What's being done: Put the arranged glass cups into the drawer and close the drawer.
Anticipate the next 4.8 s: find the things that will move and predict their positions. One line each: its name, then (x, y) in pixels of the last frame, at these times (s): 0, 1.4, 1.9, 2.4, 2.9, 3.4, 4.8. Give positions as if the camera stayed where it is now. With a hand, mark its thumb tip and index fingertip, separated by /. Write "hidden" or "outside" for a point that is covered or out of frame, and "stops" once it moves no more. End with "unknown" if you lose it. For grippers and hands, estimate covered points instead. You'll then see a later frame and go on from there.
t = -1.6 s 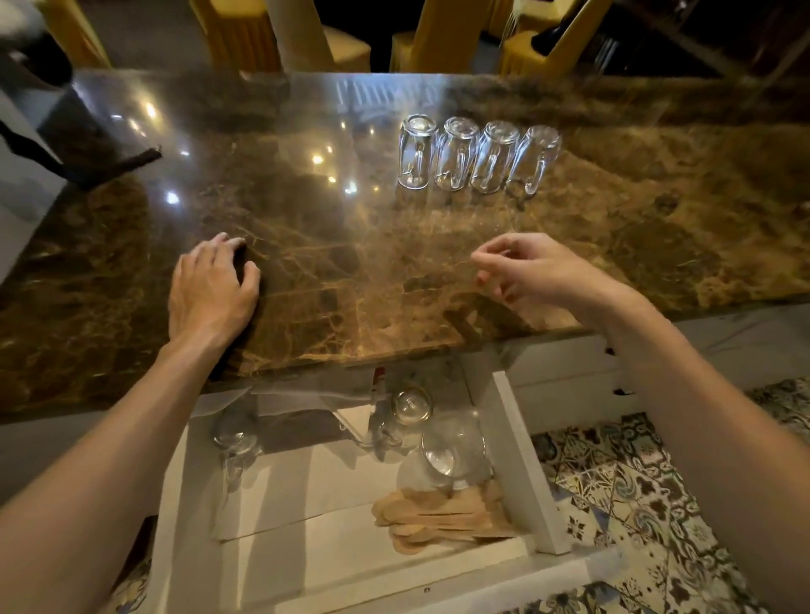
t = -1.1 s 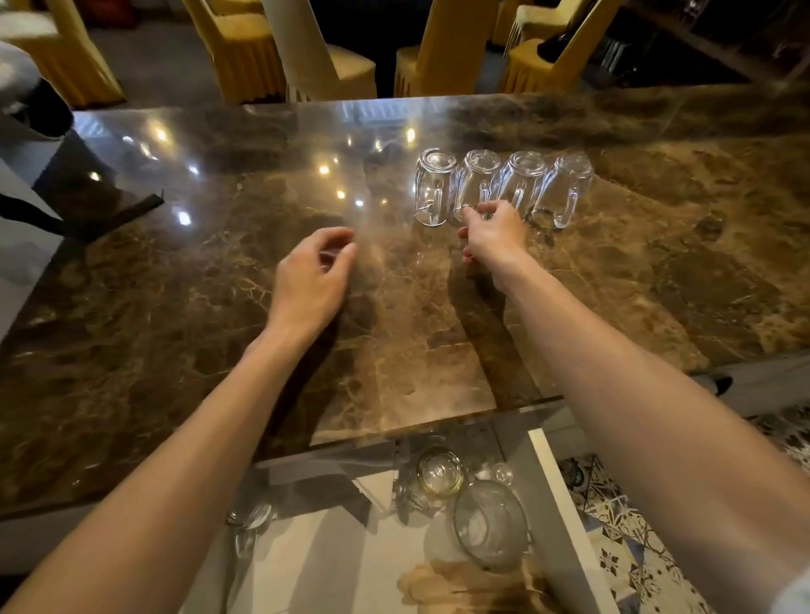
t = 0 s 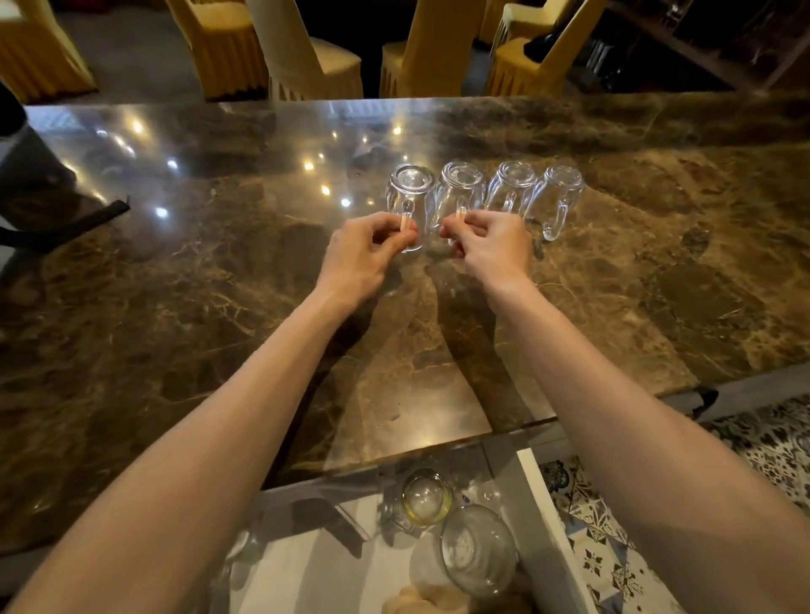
clear glass cup with handle: (409, 203) (269, 568) (270, 545) (278, 541) (278, 543) hidden hidden
clear glass cup with handle: (458, 196) (326, 552) (329, 530) (329, 534) (329, 537) (331, 529) (331, 529)
left hand: (410, 236)/(414, 225) outside/(287, 608) (281, 596)/(289, 592) (291, 584)/(294, 583) (289, 578)/(294, 579) (360, 576)/(363, 533) (517, 218)/(516, 211)
right hand: (445, 218)/(441, 227) outside (324, 595)/(330, 601) (311, 597)/(318, 588) (320, 592)/(323, 606) (393, 571)/(392, 552) (544, 215)/(543, 215)

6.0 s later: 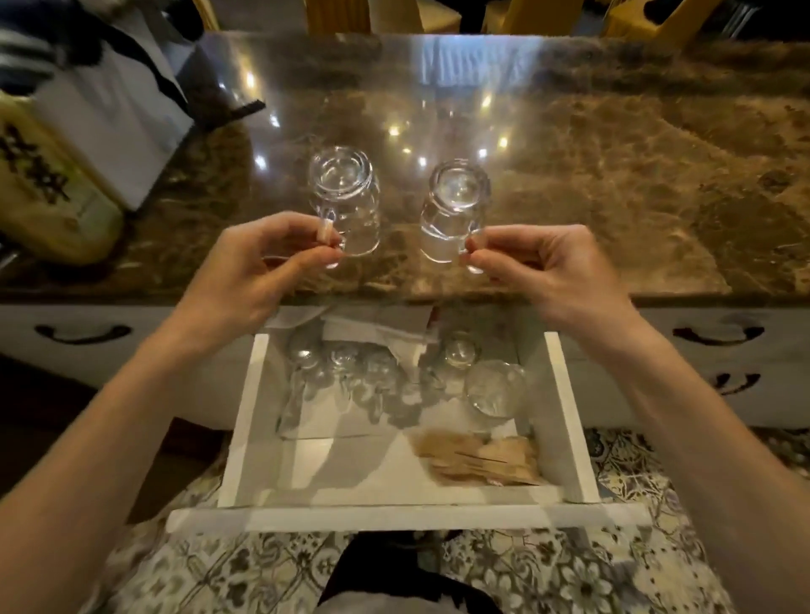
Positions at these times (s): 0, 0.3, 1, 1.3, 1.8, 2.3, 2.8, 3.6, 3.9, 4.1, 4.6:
clear glass cup with handle: (344, 200) (309, 363) (347, 412) (336, 415) (328, 409) (321, 409) (321, 409) (321, 409) hidden hidden hidden
clear glass cup with handle: (453, 210) (380, 354) (376, 443) (363, 457) (351, 457) (339, 456) (339, 456) (339, 456) (339, 456) hidden hidden
white drawer with black handle: (405, 424) (405, 424) (405, 424) (405, 424) (405, 424) (405, 424) (405, 424) (409, 390) (422, 358) (424, 358) (415, 346)
left hand: (333, 269)/(342, 247) (281, 403)/(297, 385) (295, 413)/(315, 405) (296, 404)/(308, 398) (294, 395)/(302, 391) (366, 271)/(373, 256) (333, 229)/(316, 208) (332, 226)/(316, 205) stops
right hand: (468, 267)/(461, 244) (410, 386)/(400, 378) (416, 439)/(407, 444) (399, 456)/(394, 451) (389, 452)/(379, 445) (388, 456)/(383, 439) (420, 556)/(419, 547) (436, 483)/(412, 485) (431, 412)/(416, 414) (430, 374)/(414, 376) (430, 331)/(415, 334)

